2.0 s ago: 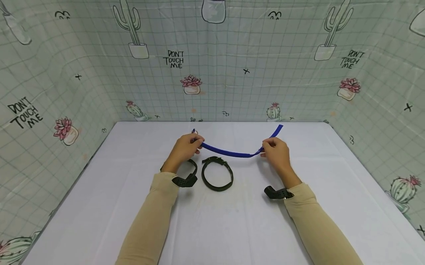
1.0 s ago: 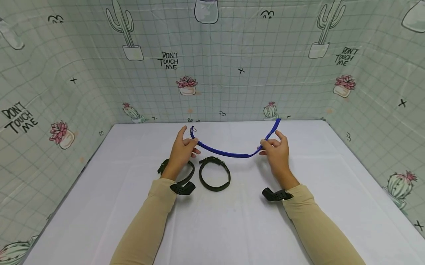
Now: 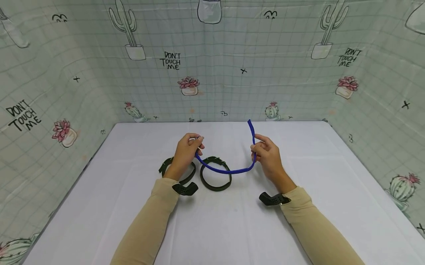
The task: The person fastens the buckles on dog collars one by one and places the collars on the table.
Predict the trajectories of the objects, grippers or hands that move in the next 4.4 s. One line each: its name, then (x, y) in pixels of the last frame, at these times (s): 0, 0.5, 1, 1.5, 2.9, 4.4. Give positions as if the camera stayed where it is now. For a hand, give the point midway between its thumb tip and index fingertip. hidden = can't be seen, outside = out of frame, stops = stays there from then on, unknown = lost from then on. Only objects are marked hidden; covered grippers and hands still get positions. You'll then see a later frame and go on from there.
blue dog collar: (232, 172) (234, 174) (234, 181) (234, 187) (231, 181) (232, 183)
left hand: (204, 137) (203, 135) (209, 136) (216, 138) (223, 144) (232, 154)
right hand: (253, 140) (248, 142) (240, 148) (236, 150) (233, 152) (231, 153)

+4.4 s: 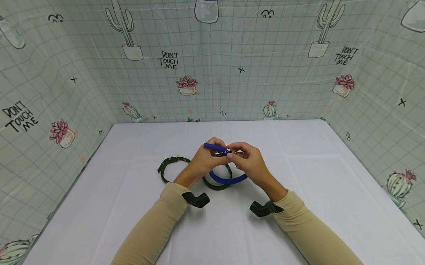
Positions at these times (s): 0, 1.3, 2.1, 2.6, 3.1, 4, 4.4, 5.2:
blue dog collar: (230, 182) (230, 184) (232, 191) (232, 191) (230, 186) (226, 179) (224, 176) (226, 168)
left hand: (230, 153) (238, 154) (239, 159) (236, 151) (233, 147) (231, 147) (230, 145) (234, 150)
right hand: (229, 152) (236, 147) (237, 142) (242, 134) (245, 135) (243, 143) (241, 144) (244, 150)

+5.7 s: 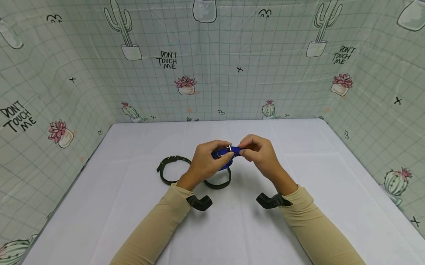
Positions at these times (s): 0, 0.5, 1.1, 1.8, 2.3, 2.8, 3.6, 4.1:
blue dog collar: (224, 166) (224, 173) (224, 176) (230, 181) (230, 180) stops
left hand: (233, 150) (235, 151) (232, 145) (226, 140) (221, 137) (220, 134) (234, 146) (234, 145)

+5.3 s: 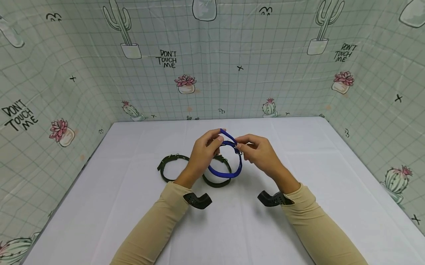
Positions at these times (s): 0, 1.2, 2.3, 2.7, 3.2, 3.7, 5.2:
left hand: (226, 134) (231, 143) (232, 144) (234, 146) (234, 147) (233, 149) (227, 141)
right hand: (237, 143) (237, 143) (239, 145) (244, 149) (241, 145) (242, 149) (231, 147)

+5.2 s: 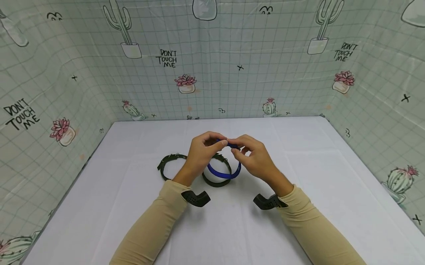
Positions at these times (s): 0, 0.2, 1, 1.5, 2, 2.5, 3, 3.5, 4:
blue dog collar: (225, 176) (227, 178) (240, 176) (240, 169) (244, 171) (247, 172) (249, 174) stops
left hand: (228, 141) (229, 141) (229, 146) (226, 144) (229, 148) (232, 152) (234, 154) (234, 157) (236, 158)
right hand: (232, 147) (234, 145) (240, 139) (248, 141) (251, 144) (254, 146) (255, 148) (256, 151) (257, 153)

